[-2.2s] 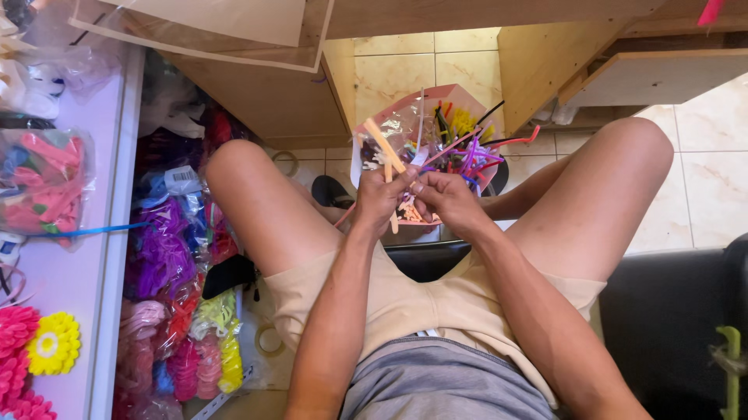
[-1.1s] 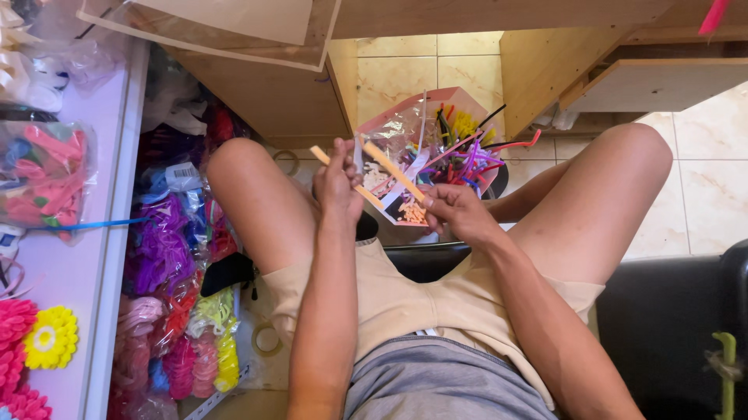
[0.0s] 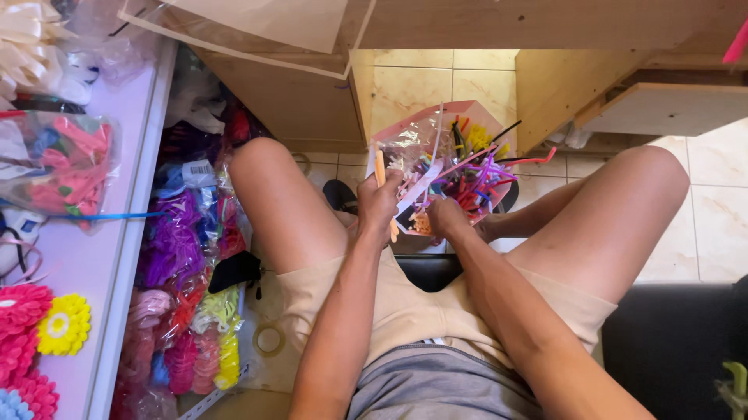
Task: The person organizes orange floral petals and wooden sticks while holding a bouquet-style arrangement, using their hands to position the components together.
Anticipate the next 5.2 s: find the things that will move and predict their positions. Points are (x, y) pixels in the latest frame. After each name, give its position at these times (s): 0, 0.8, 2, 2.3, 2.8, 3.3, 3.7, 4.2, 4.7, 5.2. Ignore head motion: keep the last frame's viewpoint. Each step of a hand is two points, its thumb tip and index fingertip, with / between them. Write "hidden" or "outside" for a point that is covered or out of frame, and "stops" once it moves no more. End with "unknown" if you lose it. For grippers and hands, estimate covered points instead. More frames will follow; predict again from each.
orange pipe cleaner bundle: (386, 195) (401, 188) (377, 184) (361, 185) (406, 193) (404, 193) (385, 185) (378, 183) (390, 189) (398, 188)
folded orange pipe cleaner: hidden hidden (402, 174) (422, 183) (429, 176) (422, 173) (402, 172) (397, 170) (407, 174) (396, 176)
left hand: (399, 175)/(400, 176) (415, 169)/(423, 167) (383, 162)/(390, 158) (357, 160)/(359, 155) (434, 175)/(432, 170) (426, 175)/(425, 173) (397, 161)/(398, 157) (391, 157)/(391, 154) (409, 163)/(407, 169) (415, 160)/(410, 160)
right hand: (431, 216)/(433, 216) (424, 185)/(409, 191) (428, 196)/(415, 181) (476, 189)/(454, 178) (435, 182)/(437, 172) (429, 186)/(427, 180) (429, 195)/(424, 204) (422, 201)/(419, 196) (431, 199)/(429, 204) (424, 202)/(421, 206)

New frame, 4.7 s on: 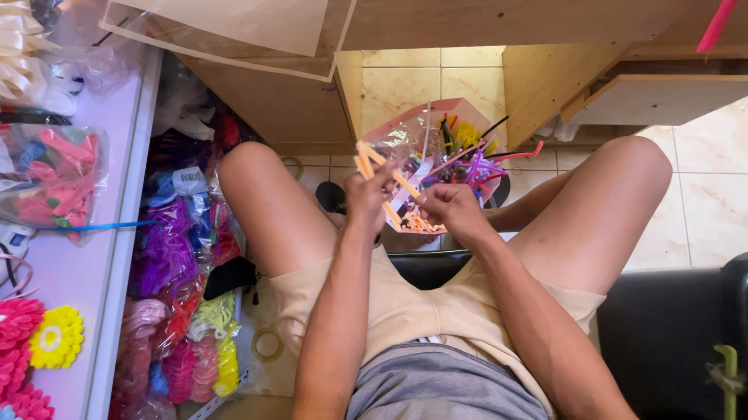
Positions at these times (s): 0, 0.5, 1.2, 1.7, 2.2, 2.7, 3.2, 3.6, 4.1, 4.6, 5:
orange pipe cleaner bundle: (378, 189) (385, 188) (372, 188) (405, 183) (362, 188) (430, 185) (415, 193) (423, 206) (454, 198) (430, 214) (422, 218)
long orange pipe cleaner: hidden hidden hidden hidden (420, 177) (501, 139) (448, 149) (467, 145) (494, 137) (458, 154) (441, 160)
left hand: (395, 163)/(393, 169) (401, 160)/(396, 159) (389, 168)/(391, 170) (431, 192)/(428, 193) (350, 156)/(358, 153) (389, 162)/(393, 162) (428, 187)/(422, 176) (412, 180)/(412, 169) (403, 188)/(406, 172) (416, 184)/(414, 166) (408, 180)/(407, 170)
right hand: (418, 197)/(417, 202) (412, 201)/(409, 205) (413, 214)/(411, 218) (446, 175)/(434, 167) (403, 185)/(398, 193) (464, 167)/(464, 165) (425, 176)/(425, 170) (434, 172)/(436, 169) (448, 165)/(453, 155) (421, 186)/(422, 176) (414, 193)/(417, 180)

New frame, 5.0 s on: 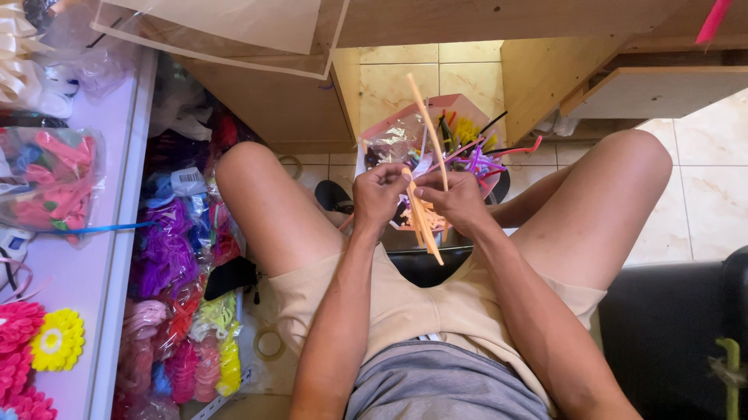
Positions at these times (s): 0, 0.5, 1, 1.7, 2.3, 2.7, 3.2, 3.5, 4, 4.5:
orange pipe cleaner bundle: (421, 216) (426, 218) (420, 206) (418, 202) (391, 179) (416, 209) (400, 215) (397, 215) (398, 214) (393, 219)
long orange pipe cleaner: (439, 157) (449, 150) (435, 158) (428, 159) (391, 174) (402, 175) (406, 172) (412, 172) (414, 170) (418, 179)
left hand: (406, 178)/(406, 167) (416, 184)/(417, 168) (414, 179)/(405, 159) (397, 164)/(396, 153) (354, 156)/(352, 149) (402, 175)/(410, 160) (406, 169)/(411, 159) (412, 170)/(420, 164) (402, 169)/(406, 159) (403, 170)/(410, 173)
right hand: (413, 191)/(415, 178) (421, 179)/(426, 168) (417, 191)/(418, 176) (425, 176)/(420, 180) (419, 201)/(416, 205) (420, 191)/(414, 184) (417, 186)/(416, 183) (427, 183)/(425, 174) (442, 173)/(429, 165) (440, 172)/(430, 168)

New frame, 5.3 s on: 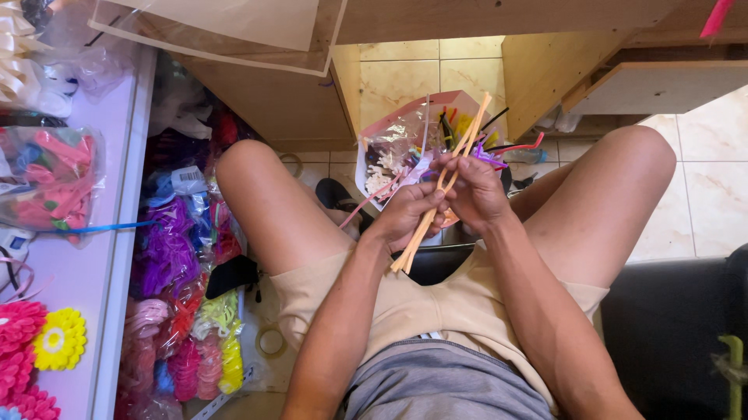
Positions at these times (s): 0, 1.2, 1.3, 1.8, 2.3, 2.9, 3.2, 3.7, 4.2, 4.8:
orange pipe cleaner bundle: (427, 219) (420, 199) (420, 199) (424, 211) (428, 192) (425, 209) (431, 189) (414, 207) (422, 205) (422, 203)
long orange pipe cleaner: (462, 149) (451, 150) (451, 152) (458, 165) (435, 171) (437, 176) (433, 177) hidden hidden hidden
left hand: (445, 193)/(452, 194) (424, 190)/(430, 200) (424, 190)/(429, 201) (432, 198)/(432, 209) (430, 198)/(423, 199) (438, 195)/(440, 195) (437, 195)/(432, 198) (416, 178)/(413, 175) stops
right hand: (459, 158)/(450, 165) (439, 187)/(432, 169) (432, 196)/(421, 177) (439, 201)/(435, 194) (431, 187)/(435, 193) (436, 185)/(438, 188) (437, 187)/(436, 188) (422, 187)/(417, 187) (430, 182)/(427, 189) (429, 186)/(429, 192)

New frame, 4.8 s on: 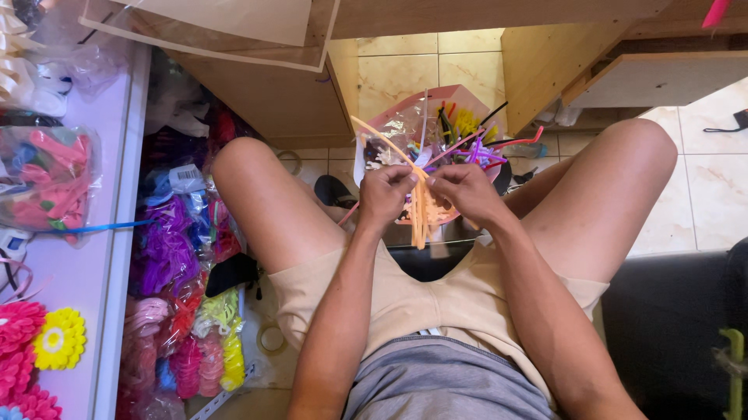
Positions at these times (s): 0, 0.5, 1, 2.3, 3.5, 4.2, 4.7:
left hand: (415, 176)/(414, 169) (417, 178)/(414, 169) (415, 175)/(414, 169) (419, 183)/(421, 186) (404, 165)/(406, 166) (413, 179)/(412, 166) (416, 174)/(415, 174)
right hand: (427, 182)/(427, 188) (420, 192)/(423, 185) (416, 192)/(419, 190) (432, 194)/(431, 198) (408, 190)/(410, 198) (419, 190)/(419, 196) (417, 197)/(417, 202)

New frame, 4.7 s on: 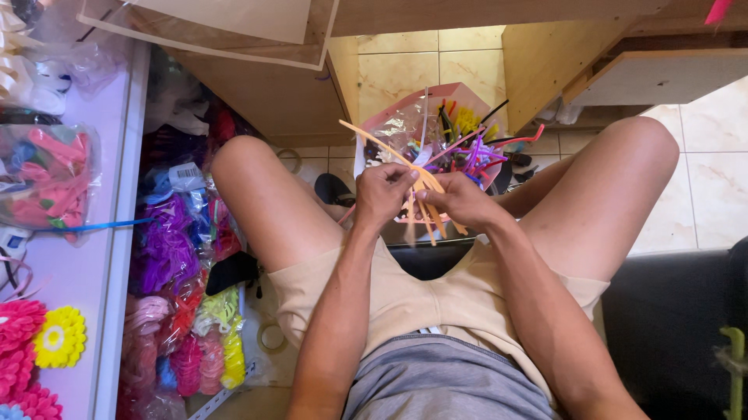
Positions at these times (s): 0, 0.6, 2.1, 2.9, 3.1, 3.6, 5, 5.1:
orange pipe cleaner bundle: (427, 192) (422, 195) (417, 176) (422, 165) (420, 162) (415, 167) (396, 167) (394, 168)
left hand: (416, 172)/(415, 172) (404, 162)/(407, 164) (382, 152)/(384, 137) (418, 169)/(418, 176) (416, 165)/(415, 172) (416, 167)/(409, 175) (366, 147)/(367, 152) (364, 146)/(366, 153)
right hand: (417, 195)/(417, 200) (407, 203)/(409, 217) (429, 200)/(447, 214) (425, 187)/(435, 206) (422, 190)/(427, 206) (419, 193)/(429, 215) (427, 170)/(427, 196) (424, 171)/(423, 199)

